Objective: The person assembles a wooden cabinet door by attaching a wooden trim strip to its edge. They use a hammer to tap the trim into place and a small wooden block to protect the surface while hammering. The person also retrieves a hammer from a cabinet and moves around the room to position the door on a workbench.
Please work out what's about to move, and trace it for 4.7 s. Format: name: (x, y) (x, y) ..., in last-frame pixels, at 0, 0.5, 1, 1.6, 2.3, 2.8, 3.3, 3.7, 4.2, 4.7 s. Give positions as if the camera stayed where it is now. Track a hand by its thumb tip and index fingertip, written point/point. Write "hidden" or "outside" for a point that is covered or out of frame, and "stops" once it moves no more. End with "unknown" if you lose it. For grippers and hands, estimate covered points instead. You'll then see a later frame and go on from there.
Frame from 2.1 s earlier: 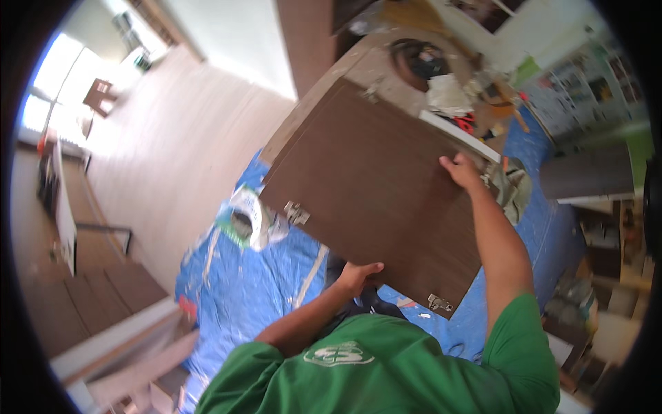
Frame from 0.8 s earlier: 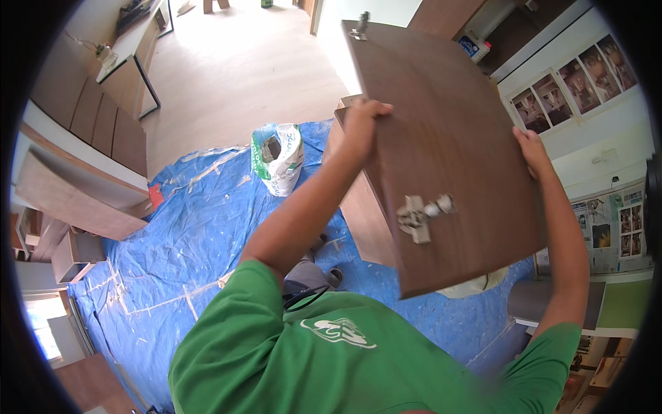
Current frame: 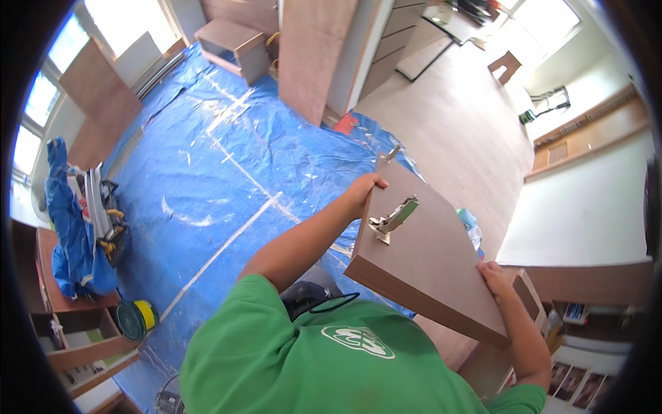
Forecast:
brown wooden cabinet door with hinges: (426, 243) (333, 182) (263, 103) (212, 51) (210, 7) (204, 4) (211, 1) outside outside outside
left hand: (386, 184)/(393, 188) (274, 145)/(278, 153) (196, 88)/(206, 87) (167, 47)/(171, 45) outside (185, 1)/outside outside outside outside outside
right hand: (480, 262)/(479, 269) (392, 180)/(398, 192) (313, 85)/(312, 94) (254, 37)/(254, 46) outside/(243, 6) outside outside outside outside outside

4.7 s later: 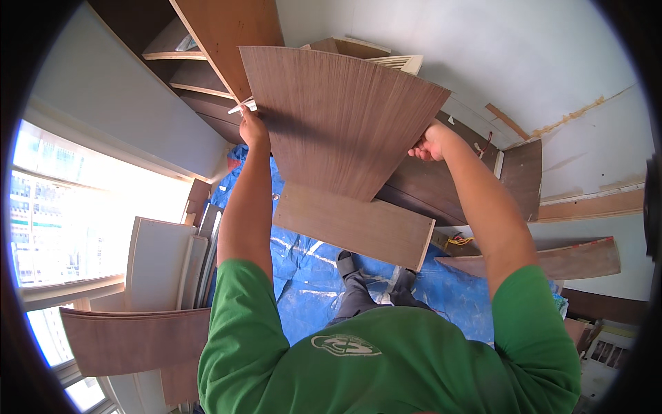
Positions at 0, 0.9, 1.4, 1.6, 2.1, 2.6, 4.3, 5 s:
brown wooden cabinet door with hinges: (336, 122) (331, 124) (331, 124) (331, 124) (331, 124) (331, 124) (324, 110) (318, 108)
left hand: (241, 105)/(259, 113) (281, 237)/(287, 243) (317, 248)/(316, 246) (320, 248)/(317, 246) (310, 328)/(307, 324) (398, 289)/(393, 281) (427, 83)/(430, 78) (428, 81)/(434, 77)
right hand: (410, 119)/(406, 140) (455, 311)/(458, 317) (444, 321)/(443, 327) (442, 320)/(439, 322) (432, 388)/(430, 391) (421, 362)/(419, 365) (417, 361)/(415, 363) (437, 104)/(462, 70)

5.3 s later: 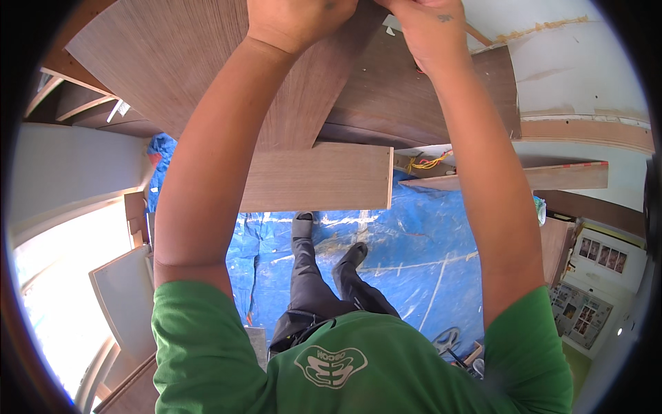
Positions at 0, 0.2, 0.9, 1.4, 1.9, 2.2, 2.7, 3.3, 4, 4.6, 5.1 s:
brown wooden cabinet door with hinges: (207, 64) (206, 67) (291, 64) (259, 58) (289, 37) (288, 34) (261, 52) (237, 77) hidden hidden hidden
right hand: outside outside outside outside outside outside outside (392, 342)/(392, 347) (395, 349)/(390, 348) (433, 370)/(436, 371) (415, 358)/(409, 360)

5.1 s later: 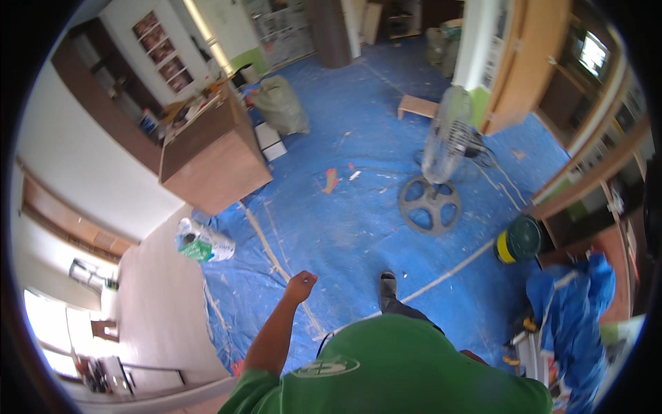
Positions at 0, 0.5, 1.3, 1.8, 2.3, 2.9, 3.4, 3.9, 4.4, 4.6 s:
left hand: (315, 279)/(310, 283) (290, 298)/(286, 310) (294, 129)/(293, 132) (305, 115)/(300, 122) (351, 41)/(348, 44) (350, 52)/(347, 55) (375, 25)/(373, 28) (375, 37)/(374, 39) (379, 15)/(379, 17) (392, 23)/(391, 25)
right hand: (449, 358)/(453, 363) (388, 171)/(392, 181) (408, 142)/(411, 143) (409, 95)/(410, 98) (411, 79)/(413, 83) (421, 52)/(422, 53) (426, 42)/(428, 44) (423, 36)/(425, 40) (426, 30)/(428, 32) (419, 27)/(420, 28)

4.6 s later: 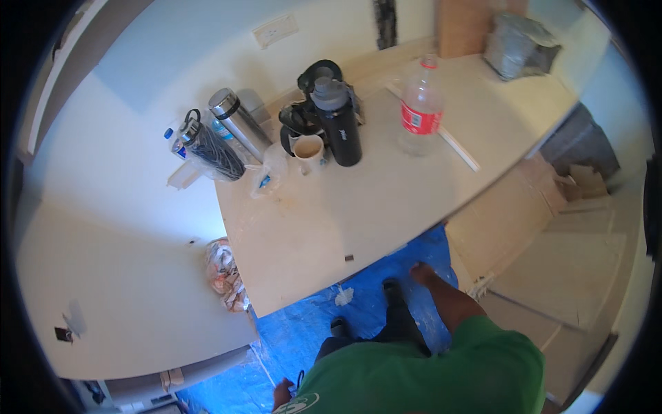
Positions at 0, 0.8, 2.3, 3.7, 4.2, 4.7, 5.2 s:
claw hammer with blue handle: hidden hidden (444, 226) (224, 407) (221, 406) (229, 407) outside
left hand: (291, 382)/(291, 382) outside (363, 410)/(367, 409) outside outside outside outside
right hand: (411, 277)/(414, 272) (420, 213)/(420, 218) (441, 231)/(445, 236) outside/(231, 410) (229, 411)/(228, 407) (233, 406)/(229, 403) outside

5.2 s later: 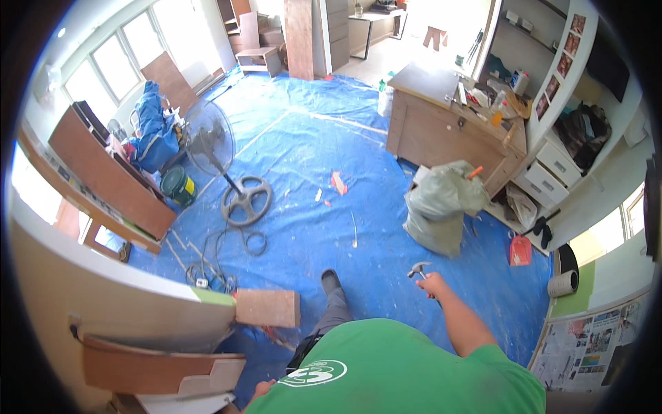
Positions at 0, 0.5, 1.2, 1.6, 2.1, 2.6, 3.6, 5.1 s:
claw hammer with blue handle: (426, 280) (427, 263) (347, 117) (348, 119) (310, 80) (301, 71) (269, 55) (243, 11)
left hand: (272, 372)/(274, 380) (264, 194)/(262, 201) (258, 196)/(259, 211) (254, 114)/(256, 124) (240, 125)/(239, 134) (229, 101)/(228, 107) (217, 91)/(215, 95) (240, 20)/(241, 20)
right hand: (416, 283)/(424, 289) (424, 278)/(427, 280) (341, 118)/(345, 121) (344, 124)/(351, 124) (307, 82)/(312, 82) (298, 74)/(300, 74) (268, 56)/(268, 56) (242, 12)/(243, 12)

